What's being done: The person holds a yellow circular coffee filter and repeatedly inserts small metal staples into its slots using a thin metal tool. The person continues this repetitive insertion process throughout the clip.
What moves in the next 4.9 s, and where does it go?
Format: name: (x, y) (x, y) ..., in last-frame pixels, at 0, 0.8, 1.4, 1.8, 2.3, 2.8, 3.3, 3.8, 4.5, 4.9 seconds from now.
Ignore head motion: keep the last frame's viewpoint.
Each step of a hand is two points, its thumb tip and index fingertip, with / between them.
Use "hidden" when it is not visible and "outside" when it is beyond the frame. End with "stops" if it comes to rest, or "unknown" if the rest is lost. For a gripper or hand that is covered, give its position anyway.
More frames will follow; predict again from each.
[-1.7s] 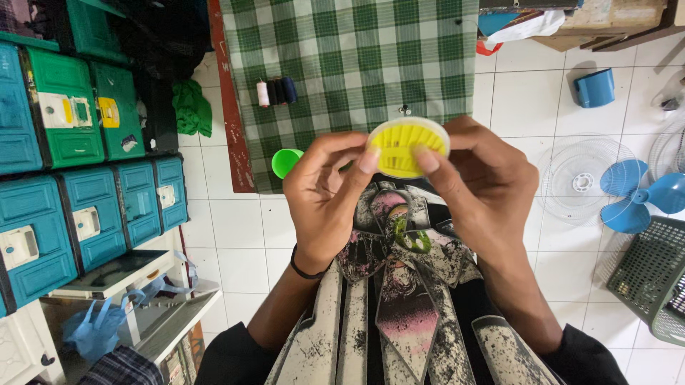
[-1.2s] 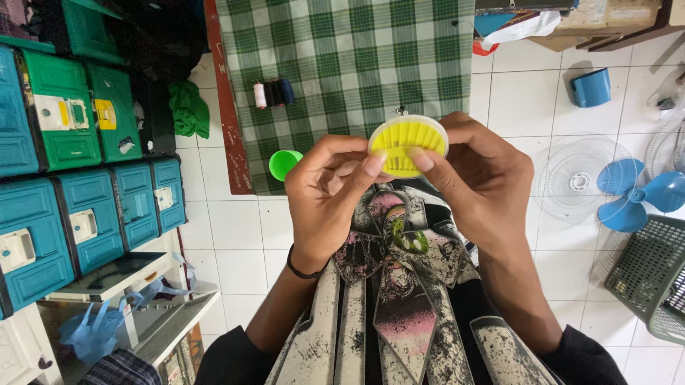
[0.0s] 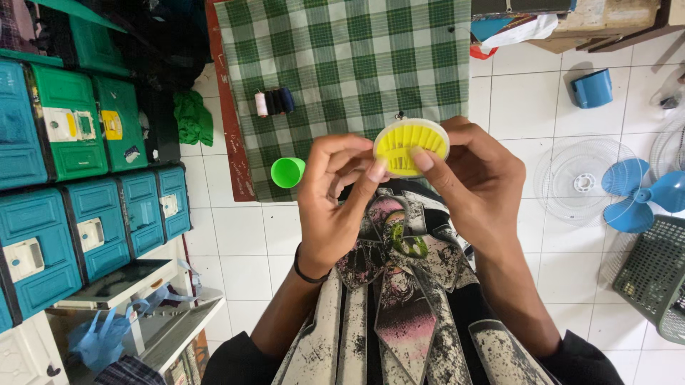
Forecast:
round yellow needle case: (411, 148) (386, 141) (390, 134) stops
left hand: (381, 166)/(366, 142) (363, 159)/(355, 135) (368, 151)/(363, 128) stops
right hand: (419, 155)/(422, 146) (425, 125)/(424, 120) (432, 142)/(441, 131) (433, 138)/(436, 132) (433, 138)/(437, 129) (432, 141)/(435, 131) (430, 140)/(434, 131) (430, 135)/(431, 128) (425, 136)/(430, 129) (432, 134)/(434, 132)

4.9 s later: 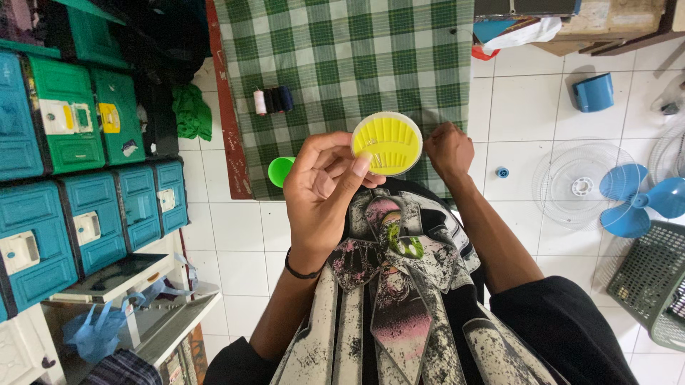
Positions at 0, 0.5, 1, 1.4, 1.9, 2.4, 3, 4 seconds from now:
round yellow needle case: (386, 143) (388, 142) (389, 142) (389, 142) (387, 142) (386, 142) (388, 147) (406, 177)
thin metal needle: hidden hidden hidden hidden hidden hidden (439, 108) (432, 134)
left hand: (365, 160)/(358, 138) (366, 160)/(359, 136) (365, 158)/(359, 136) (366, 159)/(359, 137) (364, 158)/(358, 137) (363, 159)/(357, 137) (362, 161)/(357, 139) (382, 195)/(377, 173)
right hand: (432, 138)/(434, 136) (429, 136)/(433, 129) (426, 138)/(432, 136) (429, 138)/(434, 130) (426, 138)/(434, 136) (431, 132)/(433, 129) (446, 107)/(446, 105) (444, 131)/(464, 119)

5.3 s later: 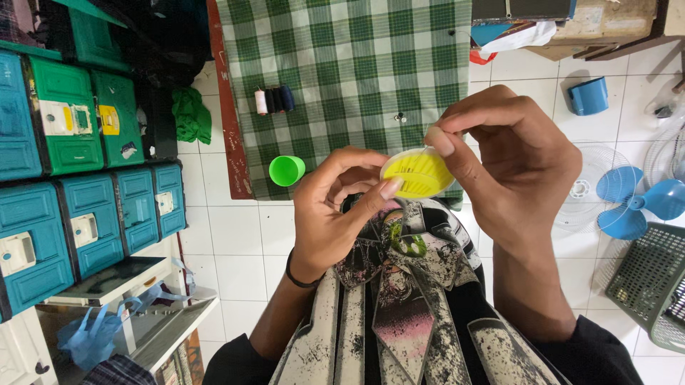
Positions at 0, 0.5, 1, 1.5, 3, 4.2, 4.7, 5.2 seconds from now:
round yellow needle case: (417, 173) (414, 174) (411, 180) (411, 186) (406, 190) (411, 163) (415, 161) (401, 156)
thin metal needle: (432, 130) (422, 140) (419, 150) (422, 164) hidden hidden hidden hidden
left hand: (392, 185)/(387, 160) (390, 184)/(385, 159) (390, 189)/(385, 166) (385, 190)/(381, 170) (384, 192)/(379, 172) (376, 177)/(375, 153) (390, 177)/(387, 158) (379, 168)/(376, 151)
right hand: (440, 138)/(455, 119) (424, 151)/(439, 133) (428, 163)/(441, 147) (425, 180)/(444, 164) (419, 187)/(441, 170) (422, 158)/(425, 150) (424, 152)/(427, 146) (450, 84)/(444, 87)

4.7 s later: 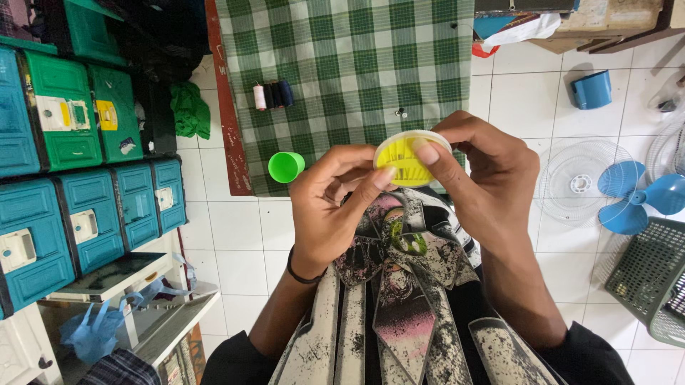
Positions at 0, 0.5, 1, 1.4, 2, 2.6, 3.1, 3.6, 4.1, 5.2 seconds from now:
round yellow needle case: (412, 158) (398, 154) (401, 155) (401, 155) (401, 155) (402, 155) (404, 158) (411, 165) (414, 170) (411, 173)
thin metal needle: hidden hidden hidden hidden hidden hidden (436, 84) (449, 102) (435, 130) (420, 135)
left hand: (386, 175)/(384, 156) (375, 165)/(373, 148) (380, 168)/(377, 150) (379, 167)/(376, 148) (378, 166)/(376, 149) (380, 166)/(378, 149) (382, 169)/(379, 152) (390, 176)/(386, 162) (393, 180)/(389, 162) (381, 174)/(386, 156)
right hand: (421, 149)/(424, 144) (448, 80)/(442, 83) (426, 128)/(432, 127) (426, 129)/(433, 129) (425, 126)/(431, 125) (431, 119)/(435, 118) (437, 92)/(440, 81) (459, 101)/(476, 98) (441, 134)/(458, 123) (426, 141)/(437, 135)

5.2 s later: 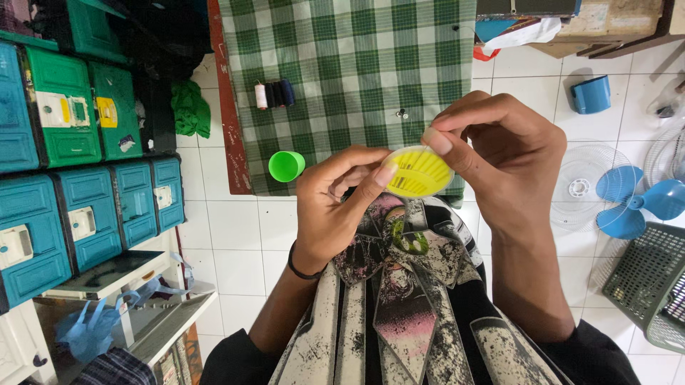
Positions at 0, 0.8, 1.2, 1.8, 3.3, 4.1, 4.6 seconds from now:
round yellow needle case: (417, 171) (416, 171) (401, 159) (394, 152) (386, 171) (385, 173) (401, 168)
thin metal needle: (427, 133) (461, 118) (442, 133) hidden hidden hidden hidden
left hand: (387, 171)/(393, 154) (387, 171)/(386, 156) (371, 166)/(367, 148) (366, 160)/(367, 145) (358, 166)/(354, 166) (379, 179)/(374, 160) (383, 175)/(384, 149)
right hand: (433, 139)/(444, 133) (466, 117)/(486, 109) (453, 142)/(475, 122) (425, 130)/(434, 126) (401, 180)/(398, 146) (404, 186)/(401, 154) (413, 164)/(413, 139)

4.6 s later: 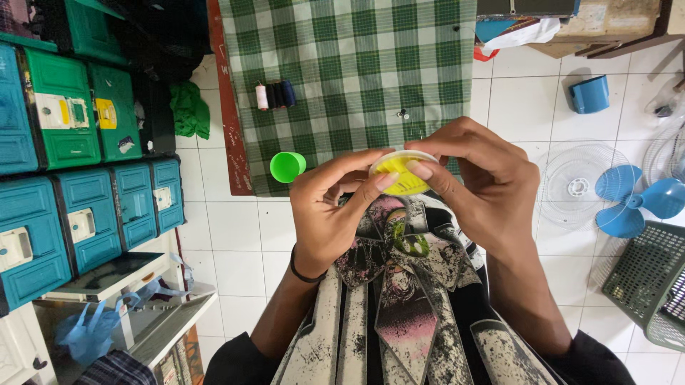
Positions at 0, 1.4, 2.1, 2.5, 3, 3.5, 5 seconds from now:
round yellow needle case: (404, 172) (385, 146) (393, 152) (396, 155) (402, 160) (421, 179) (416, 188)
thin metal needle: hidden hidden (424, 105) (444, 90) (456, 100) (423, 128) (421, 147)
left hand: (385, 179)/(386, 153) (368, 152)/(363, 129) (378, 158)/(375, 134) (381, 159)/(378, 135) (387, 165)/(384, 142) (408, 178)/(412, 155) (403, 185)/(412, 163)
right hand: (415, 168)/(416, 143) (415, 119)/(417, 111) (434, 106)/(440, 97) (454, 95)/(449, 83) (475, 100)/(464, 95) (443, 123)/(436, 124) (429, 162)/(431, 152)

